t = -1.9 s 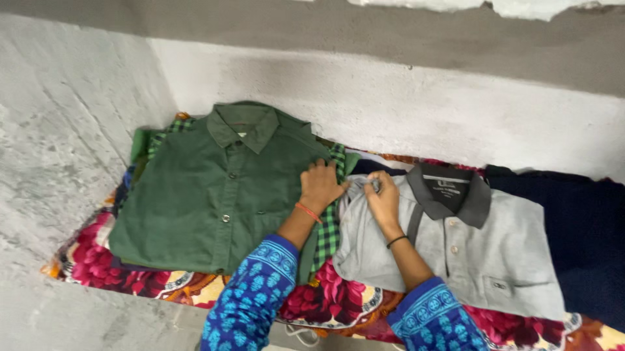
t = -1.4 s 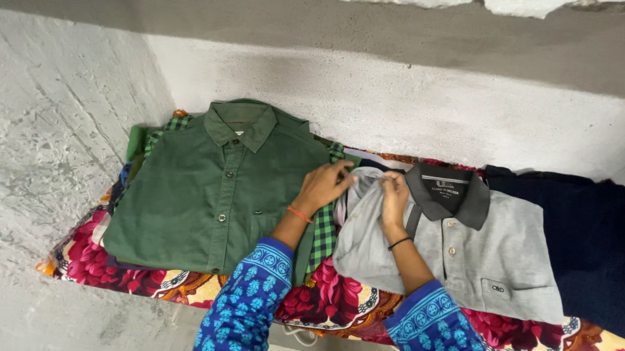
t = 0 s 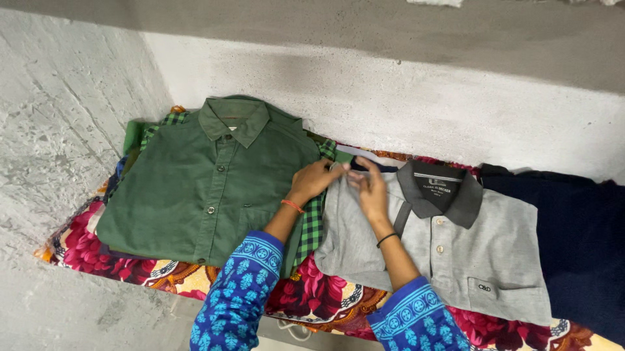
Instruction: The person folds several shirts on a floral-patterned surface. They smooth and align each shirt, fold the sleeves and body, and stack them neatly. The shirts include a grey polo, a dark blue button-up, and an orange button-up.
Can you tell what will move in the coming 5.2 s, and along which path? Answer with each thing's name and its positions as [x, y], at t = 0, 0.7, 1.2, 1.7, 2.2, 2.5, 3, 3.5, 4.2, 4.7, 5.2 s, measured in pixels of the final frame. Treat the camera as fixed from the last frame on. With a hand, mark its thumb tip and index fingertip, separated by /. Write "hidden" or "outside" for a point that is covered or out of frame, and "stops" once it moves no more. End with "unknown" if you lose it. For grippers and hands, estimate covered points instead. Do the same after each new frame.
grey polo shirt with dark collar: [436, 246] [434, 247] [439, 255] [439, 260] [435, 257] [436, 260] [441, 260] [433, 250] stops
left hand: [342, 169]/[329, 169] [370, 222]/[374, 192] [319, 255]/[326, 232] [339, 254]/[329, 235] [332, 252]/[328, 233] [332, 263]/[336, 253] [367, 254]/[361, 229] [354, 248]/[350, 248] [362, 271]/[356, 271] [333, 271]/[332, 263] [323, 276]/[330, 268]
right hand: [359, 177]/[358, 158] [336, 201]/[336, 185] [358, 192]/[354, 182] [354, 259]/[343, 249] [381, 227]/[405, 220] [372, 214]/[385, 189] [315, 179]/[335, 139] [377, 201]/[393, 173] [350, 169]/[354, 167] [341, 167]/[346, 178] [362, 192]/[373, 186]

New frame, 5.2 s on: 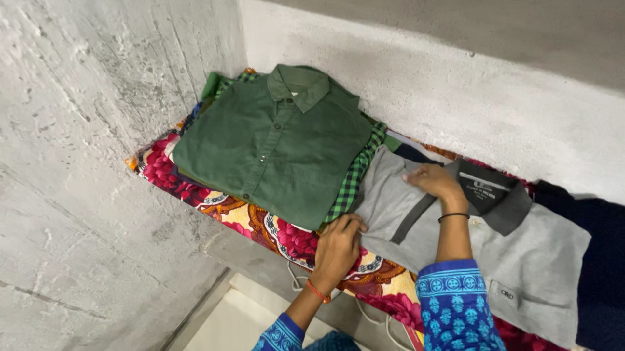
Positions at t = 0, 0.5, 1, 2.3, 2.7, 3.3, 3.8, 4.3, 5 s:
grey polo shirt with dark collar: [470, 244] [473, 240] [470, 243] [470, 242] [470, 236] [467, 236] [468, 239] [471, 230] [468, 230]
left hand: [354, 235]/[361, 229] [355, 233]/[364, 229] [367, 232]/[364, 226] [404, 174]/[403, 163] [398, 179]/[399, 162] [402, 178]/[398, 160] [389, 170]/[387, 153] [385, 169]/[392, 156] [430, 204]/[421, 175]
right hand: [404, 178]/[416, 176] [421, 189]/[432, 192] [387, 178]/[398, 164] [386, 222]/[398, 198] [400, 145]/[403, 152] [380, 126]/[386, 127] [394, 167]/[394, 159] [393, 214]/[414, 191] [484, 252]/[519, 235]

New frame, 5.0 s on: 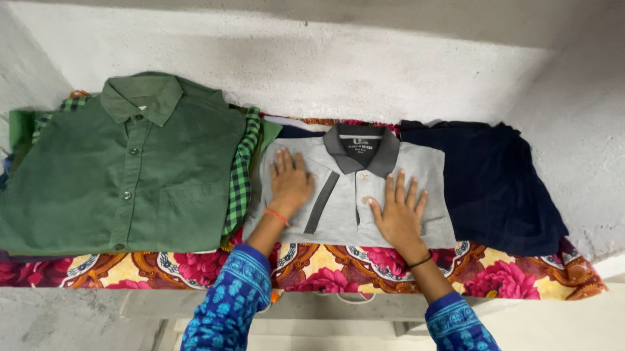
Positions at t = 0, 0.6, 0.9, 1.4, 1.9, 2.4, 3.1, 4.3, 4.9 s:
left hand: [317, 176]/[301, 151] [388, 187]/[386, 164] [388, 187]/[385, 164] [399, 203]/[394, 173] [402, 204]/[399, 175] [402, 203]/[399, 174] [402, 208]/[399, 178] [407, 219]/[405, 210] [365, 171]/[350, 156]
right hand: [371, 202]/[392, 177] [396, 215]/[419, 194] [402, 192]/[415, 172] [403, 155]/[418, 145] [450, 154]/[452, 151] [442, 154]/[449, 152] [440, 200]/[465, 182] [418, 229]/[422, 204] [387, 205]/[393, 187]

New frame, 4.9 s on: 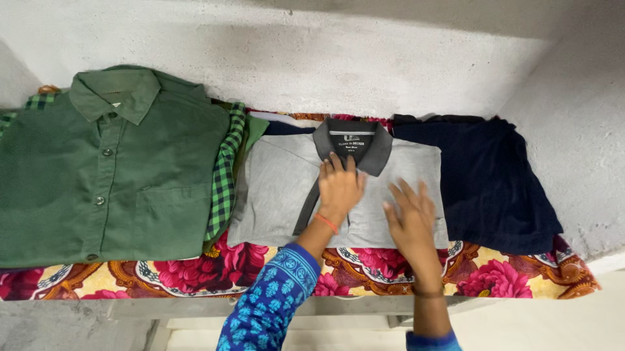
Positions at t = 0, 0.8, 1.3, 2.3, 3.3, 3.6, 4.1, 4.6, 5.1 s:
left hand: [362, 170]/[346, 155] [323, 134]/[324, 129] [323, 134]/[315, 131] [342, 146]/[333, 129] [345, 149]/[331, 131] [342, 151]/[332, 131] [337, 149]/[334, 131] [334, 149]/[327, 132] [329, 145]/[319, 119]
right hand: [385, 207]/[391, 187] [335, 175]/[336, 158] [335, 172]/[336, 168] [354, 169]/[349, 160] [366, 147]/[378, 133] [347, 159]/[348, 145] [344, 159]/[340, 147] [347, 155]/[354, 141] [368, 142]/[382, 120]

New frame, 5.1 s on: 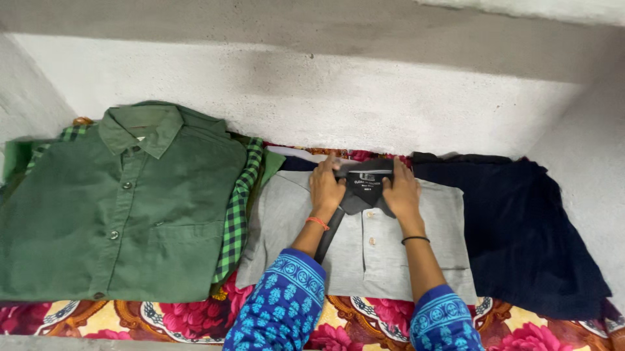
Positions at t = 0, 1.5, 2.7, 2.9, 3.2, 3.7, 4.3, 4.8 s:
left hand: [342, 180]/[333, 154] [338, 176]/[341, 163] [342, 181]/[341, 169] [339, 180]/[339, 168] [346, 183]/[345, 174] [352, 197]/[341, 180] [351, 198]/[333, 178] [306, 233]/[298, 214]
right hand: [384, 178]/[398, 156] [395, 179]/[406, 167] [351, 189]/[353, 177] [362, 187]/[367, 179] [359, 188]/[366, 178] [365, 183]/[374, 170] [380, 206]/[396, 186] [378, 210]/[394, 190]

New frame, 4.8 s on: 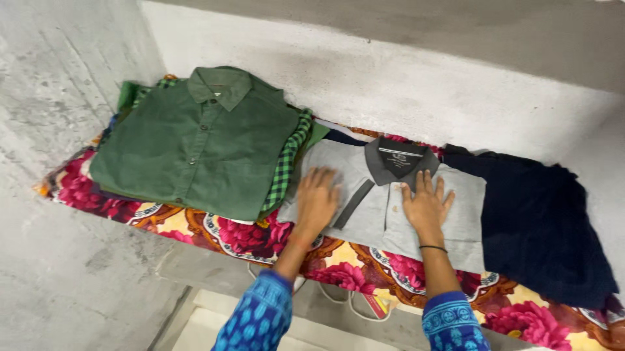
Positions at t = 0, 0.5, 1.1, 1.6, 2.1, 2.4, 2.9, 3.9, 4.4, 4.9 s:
left hand: [337, 189]/[333, 172] [297, 204]/[295, 194] [296, 209]/[298, 190] [295, 212]/[295, 196] [293, 212]/[292, 197] [298, 213]/[298, 195] [302, 217]/[300, 193] [347, 162]/[347, 148] [360, 173]/[353, 153] [361, 175]/[353, 158]
right hand: [403, 186]/[421, 172] [326, 205]/[323, 190] [309, 218]/[308, 200] [308, 176]/[314, 160] [310, 156]/[321, 145] [306, 160]/[317, 146] [319, 183]/[340, 165] [325, 217]/[340, 194] [409, 184]/[432, 168] [424, 178]/[436, 172]

